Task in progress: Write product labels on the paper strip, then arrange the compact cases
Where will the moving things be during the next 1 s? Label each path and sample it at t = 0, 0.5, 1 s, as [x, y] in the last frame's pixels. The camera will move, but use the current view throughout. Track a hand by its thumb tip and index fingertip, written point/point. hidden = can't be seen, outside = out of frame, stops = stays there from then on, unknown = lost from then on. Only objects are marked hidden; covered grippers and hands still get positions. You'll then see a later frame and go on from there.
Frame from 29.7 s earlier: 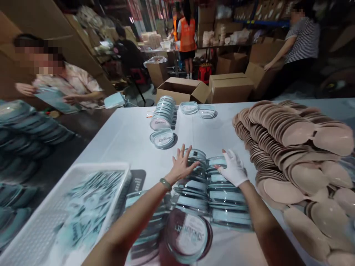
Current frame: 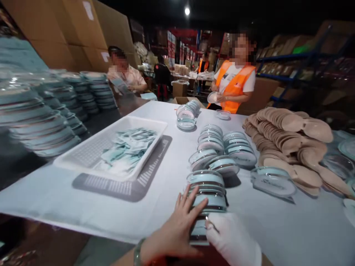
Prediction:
stack of mint compact cases: [206, 203] [209, 201] [206, 192]
clear-lidded mint compact case: [223, 166] [223, 166] [214, 165]
left hand: [202, 257]/[205, 193] [189, 183]/[186, 170] [193, 155]/[190, 155]
right hand: [202, 218]/[202, 228] [232, 192]/[233, 180] [225, 154]/[227, 156]

